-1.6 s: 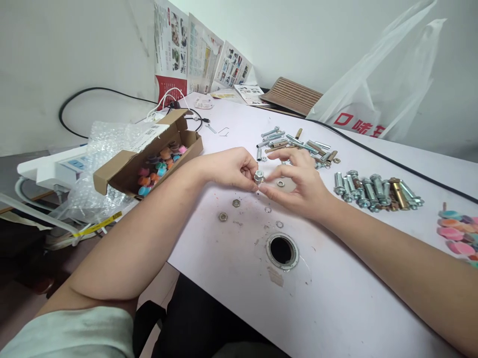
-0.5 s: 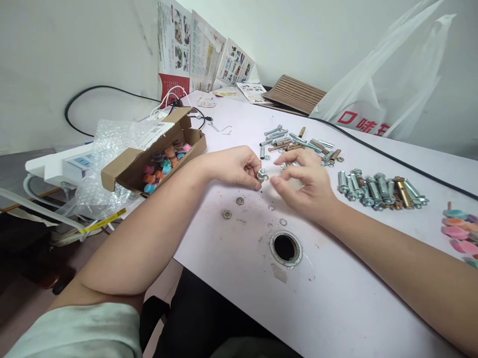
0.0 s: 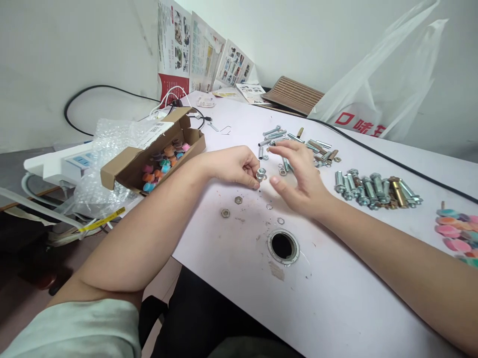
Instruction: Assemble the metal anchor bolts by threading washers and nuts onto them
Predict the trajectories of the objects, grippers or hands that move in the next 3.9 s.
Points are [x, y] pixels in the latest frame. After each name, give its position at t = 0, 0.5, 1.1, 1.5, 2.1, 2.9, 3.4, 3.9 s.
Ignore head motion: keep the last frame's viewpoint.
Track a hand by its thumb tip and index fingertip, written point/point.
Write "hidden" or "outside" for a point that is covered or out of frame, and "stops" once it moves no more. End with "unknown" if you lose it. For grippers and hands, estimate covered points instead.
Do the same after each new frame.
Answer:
silver anchor bolt with nut: [261, 174] [261, 177] [260, 176] [262, 174] [267, 175] [343, 176] [333, 176] [333, 176]
left hand: [258, 190]/[250, 184] [258, 191]/[250, 184] [257, 191]/[253, 185] [258, 190]/[252, 185] [260, 187]/[254, 185] [270, 168]/[263, 171] [265, 165]/[258, 169] [264, 166]/[260, 169]
right hand: [271, 180]/[268, 165] [272, 183]/[267, 177] [269, 188]/[264, 162] [268, 189]/[265, 164] [272, 178]/[267, 172] [342, 165]/[353, 172] [326, 160]/[350, 168] [297, 171]/[321, 181]

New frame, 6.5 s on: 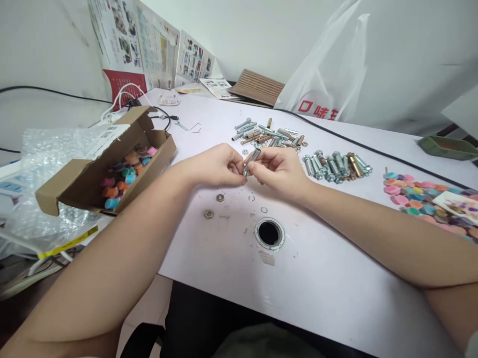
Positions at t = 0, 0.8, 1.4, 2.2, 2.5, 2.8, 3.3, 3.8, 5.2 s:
silver threaded bolt: [245, 171] [245, 175] [245, 170] [241, 166] [237, 169] [245, 159] [250, 149] [244, 138] [244, 141]
silver anchor sleeve: [253, 157] hidden hidden hidden [245, 167] [256, 152] [272, 137] [263, 136] [274, 138]
left hand: [242, 184]/[238, 182] [247, 175]/[250, 171] [245, 179]/[249, 174] [242, 174]/[241, 170] [243, 181]/[241, 174] [248, 167]/[242, 174] [246, 162]/[240, 171] [232, 146]/[227, 158] [232, 148]/[228, 157]
right hand: [251, 167]/[254, 174] [246, 186]/[245, 187] [244, 187]/[245, 188] [240, 182]/[239, 181] [245, 165]/[244, 170] [251, 156]/[245, 161] [269, 140]/[260, 136] [261, 146]/[258, 145] [272, 146]/[263, 136]

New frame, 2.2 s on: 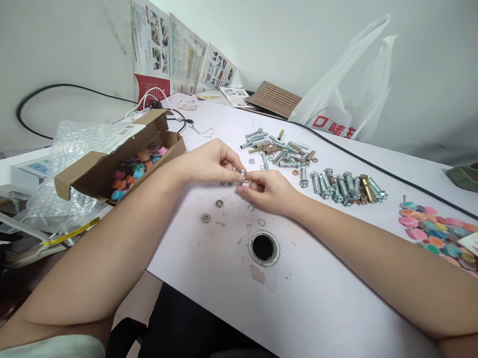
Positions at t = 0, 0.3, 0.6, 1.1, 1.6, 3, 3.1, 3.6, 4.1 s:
silver threaded bolt: [243, 174] [238, 176] [247, 167] [252, 158] [248, 147] [247, 150] [249, 151] [251, 152] [253, 166]
silver anchor sleeve: hidden [246, 176] [259, 162] [275, 149] [267, 148] [278, 151] [278, 152] [278, 153] [267, 167]
left hand: [243, 182]/[243, 178] [242, 190]/[242, 182] [249, 176]/[243, 183] [246, 171]/[240, 179] [235, 154]/[229, 165] [234, 155]/[230, 164] [236, 156]/[230, 166] [241, 159]/[238, 168] [252, 175]/[247, 181]
right hand: [240, 190]/[240, 188] [246, 173]/[245, 178] [253, 166]/[247, 170] [271, 152]/[264, 147] [264, 157]/[262, 155] [274, 159]/[266, 147] [272, 159]/[268, 148] [269, 162]/[264, 153] [256, 174]/[252, 169]

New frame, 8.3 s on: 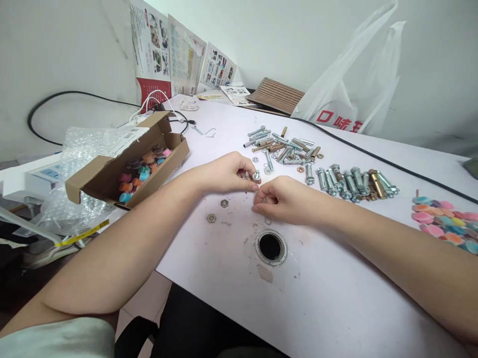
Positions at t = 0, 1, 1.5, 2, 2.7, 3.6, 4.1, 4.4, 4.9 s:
silver threaded bolt: [255, 176] [255, 177] [254, 178] [254, 177] [251, 175] [252, 175] [255, 176] [257, 176] [260, 161]
silver hex nut: [308, 208] [308, 208] [308, 208] [308, 207] [257, 174] [258, 174] [260, 174] [259, 177] [265, 158]
left hand: [257, 190]/[254, 188] [258, 190]/[257, 187] [258, 190]/[257, 188] [258, 190]/[255, 187] [258, 190]/[256, 187] [261, 190]/[249, 188] [262, 192]/[249, 188] [263, 191]/[261, 188] [259, 171]/[258, 176]

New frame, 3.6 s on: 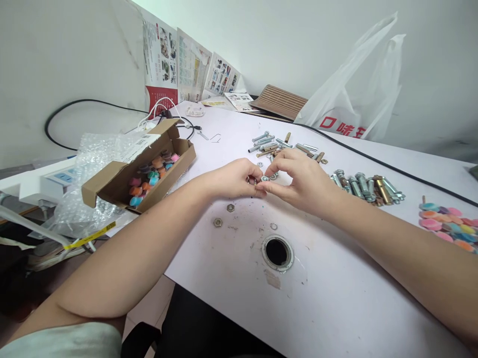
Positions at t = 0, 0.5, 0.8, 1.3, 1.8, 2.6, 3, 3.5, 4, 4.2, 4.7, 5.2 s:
silver threaded bolt: [258, 180] [261, 180] [262, 181] [266, 165] [258, 169] [261, 171] [264, 171] [260, 166] [256, 162] [258, 164] [263, 174] [264, 174]
silver hex nut: [264, 179] [266, 179] [266, 182] [271, 164] [263, 172] [266, 173] [267, 174] [264, 168] [260, 164] [262, 166] [270, 176] [269, 177]
left hand: [267, 195]/[255, 193] [268, 196]/[255, 193] [268, 195]/[266, 192] [265, 176]/[264, 181] [261, 148]/[248, 174] [264, 150]/[246, 175] [264, 151]/[247, 175] [261, 145]/[246, 173] [258, 143]/[243, 171] [261, 147]/[243, 172] [266, 152]/[247, 176] [267, 155]/[248, 176]
right hand: [262, 184]/[266, 180] [264, 191]/[271, 180] [275, 180]/[265, 182] [276, 167]/[267, 162] [269, 180]/[263, 171] [272, 175]/[271, 185] [275, 172]/[269, 181] [269, 190]/[267, 188] [267, 199]/[283, 207] [270, 193]/[264, 164] [264, 186]/[272, 173] [267, 185]/[266, 182]

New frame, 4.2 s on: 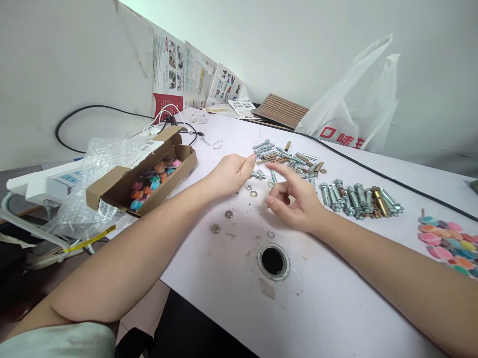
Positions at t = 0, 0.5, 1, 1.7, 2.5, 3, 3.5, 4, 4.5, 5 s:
silver threaded bolt: [255, 174] [261, 183] [261, 183] [266, 180] [324, 198] [324, 198] [324, 198] [324, 198] [324, 198] hidden
silver hex nut: [261, 175] [269, 184] [268, 185] [295, 194] [323, 202] hidden hidden hidden hidden hidden
copper washer: [304, 183] [304, 183] [304, 183] [304, 183] [304, 183] [303, 182] [312, 200] [300, 186] [281, 192] [281, 192]
long silver bolt: hidden hidden hidden hidden hidden hidden hidden hidden [305, 177] [280, 177]
left hand: [260, 156]/[243, 180] [265, 162]/[245, 184] [266, 165]/[246, 184] [271, 170]/[263, 188] [254, 151]/[256, 165] [255, 151]/[256, 165] [255, 152]/[257, 167] [256, 152]/[257, 166] [254, 150]/[255, 165] [266, 175]/[262, 170]
right hand: [268, 201]/[262, 173] [262, 194]/[270, 182] [265, 193]/[265, 190] [264, 186]/[269, 190] [329, 188]/[328, 184] [304, 185]/[303, 184] [312, 204]/[320, 203] [299, 189]/[306, 190] [301, 183]/[300, 176] [293, 175]/[291, 177]

